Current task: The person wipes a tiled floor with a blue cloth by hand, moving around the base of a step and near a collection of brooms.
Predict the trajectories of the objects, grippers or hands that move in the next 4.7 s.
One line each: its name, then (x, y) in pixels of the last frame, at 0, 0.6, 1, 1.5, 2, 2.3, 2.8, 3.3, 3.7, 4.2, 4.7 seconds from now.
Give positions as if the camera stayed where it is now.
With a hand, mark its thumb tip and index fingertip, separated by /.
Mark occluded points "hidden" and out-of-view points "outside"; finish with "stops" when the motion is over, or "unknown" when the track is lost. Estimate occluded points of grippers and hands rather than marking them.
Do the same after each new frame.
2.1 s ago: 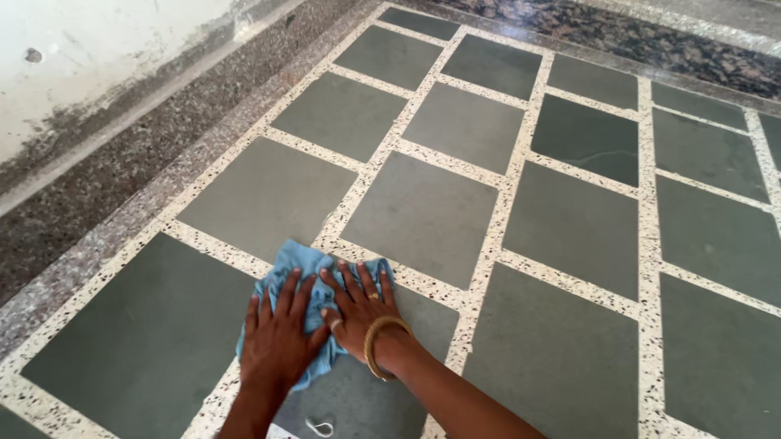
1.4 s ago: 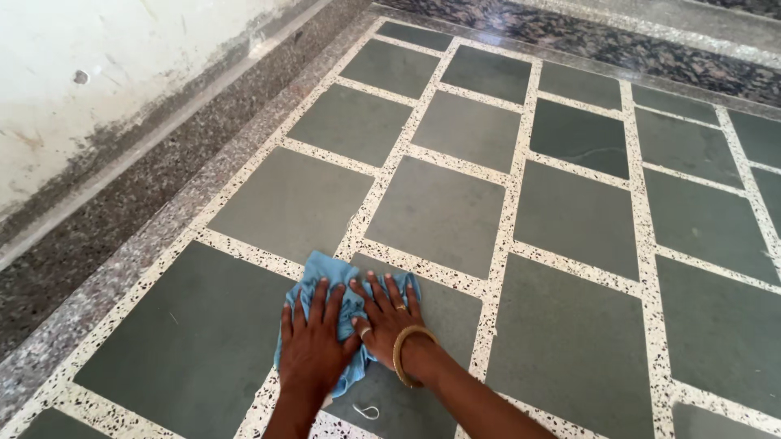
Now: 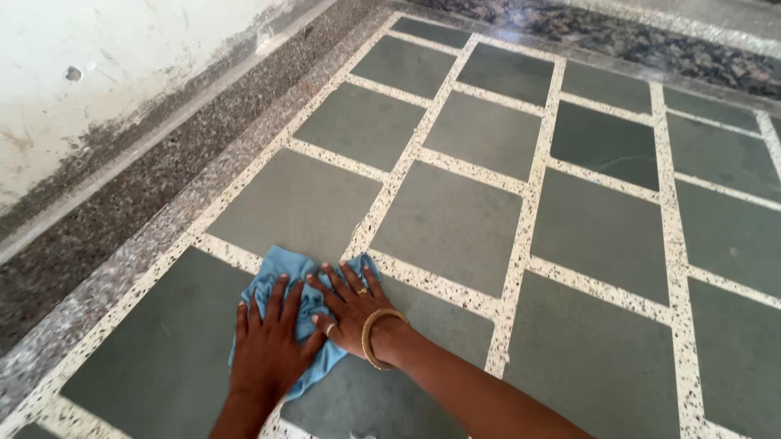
blue cloth: (300, 312) (280, 246) (264, 267) (245, 254) (210, 267) (239, 302) (226, 316) (199, 328) (144, 320) (174, 272) (149, 291)
left hand: (320, 327)/(295, 278) (294, 259)/(271, 228) (273, 280)/(249, 241) (263, 265)/(241, 232) (231, 266)/(194, 241) (257, 306)/(228, 274) (248, 313)/(218, 289) (223, 327)/(191, 303) (177, 320)/(114, 295) (193, 279)/(152, 250) (177, 290)/(112, 266)
right hand: (317, 316)/(312, 274) (292, 250)/(295, 219) (272, 271)/(270, 234) (260, 258)/(260, 226) (230, 265)/(230, 233) (254, 298)/(248, 260) (247, 306)/(245, 273) (222, 321)/(209, 288) (162, 317)/(145, 287) (187, 272)/(178, 239) (162, 284)/(149, 253)

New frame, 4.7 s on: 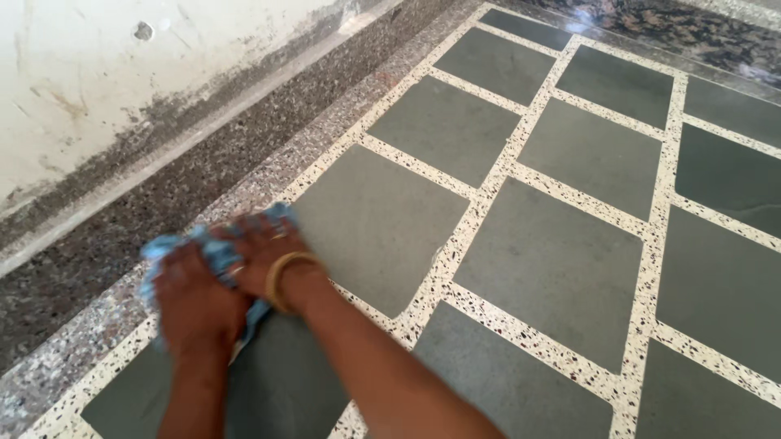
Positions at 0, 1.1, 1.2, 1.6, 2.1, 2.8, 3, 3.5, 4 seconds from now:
blue cloth: (220, 271) (213, 277) (203, 291) (273, 220) (383, 245) (395, 334) (400, 311) (442, 289) (493, 277)
left hand: (248, 274)/(187, 239) (222, 279)/(184, 250) (224, 284)/(185, 255) (293, 211)/(262, 177) (406, 251)/(384, 209) (416, 335)/(387, 290) (422, 318)/(399, 269) (459, 294)/(445, 249) (504, 281)/(501, 239)
right hand: (234, 265)/(223, 229) (202, 274)/(215, 239) (200, 273)/(203, 240) (285, 195)/(285, 162) (398, 230)/(392, 198) (411, 320)/(399, 279) (412, 295)/(408, 258) (458, 277)/(455, 244) (511, 272)/(515, 241)

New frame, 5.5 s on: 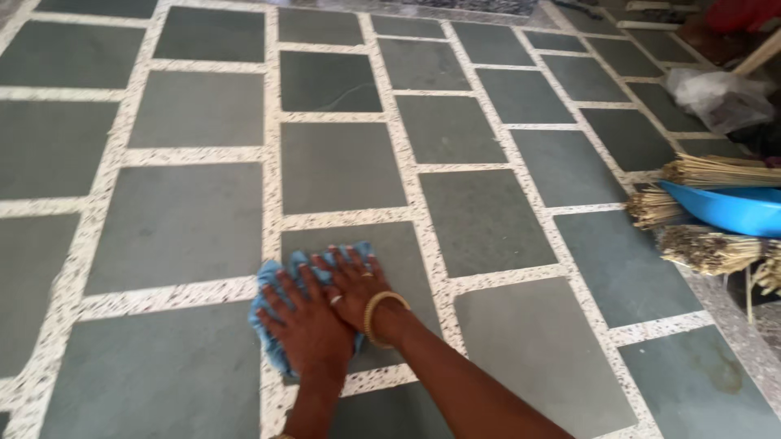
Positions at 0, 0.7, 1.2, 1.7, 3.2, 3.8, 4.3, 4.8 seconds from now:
blue cloth: (312, 305) (399, 261) (417, 244) (432, 243) (534, 288) (528, 275) (549, 264) (566, 279)
left hand: (332, 298)/(300, 267) (417, 263)/(399, 223) (430, 243)/(424, 210) (446, 246)/(439, 210) (554, 286)/(537, 250) (542, 275)/(532, 243) (567, 263)/(561, 231) (582, 280)/(576, 246)
right hand: (328, 290)/(320, 257) (410, 253)/(410, 226) (429, 241)/(431, 213) (445, 242)/(448, 213) (543, 285)/(546, 254) (543, 273)/(544, 244) (562, 263)/(563, 237) (578, 277)/(583, 247)

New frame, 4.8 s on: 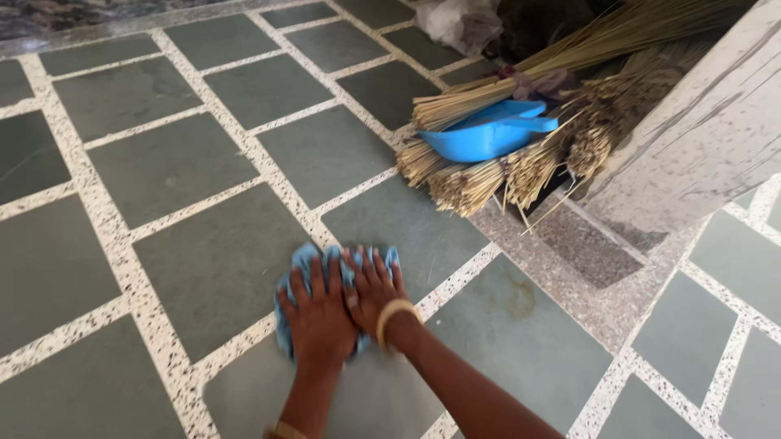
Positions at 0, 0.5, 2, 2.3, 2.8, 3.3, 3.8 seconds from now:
blue cloth: (336, 298) (351, 288) (390, 276) (392, 290) (411, 286) (427, 273) (448, 267)
left hand: (349, 293)/(333, 258) (365, 284)/(352, 246) (402, 273)/(388, 242) (410, 285)/(388, 252) (430, 282)/(412, 249) (445, 270)/(429, 237) (472, 267)/(452, 231)
right hand: (349, 289)/(349, 251) (362, 281)/(362, 247) (403, 273)/(401, 239) (407, 287)/(404, 251) (427, 282)/(426, 248) (441, 268)/(442, 238) (463, 266)/(460, 235)

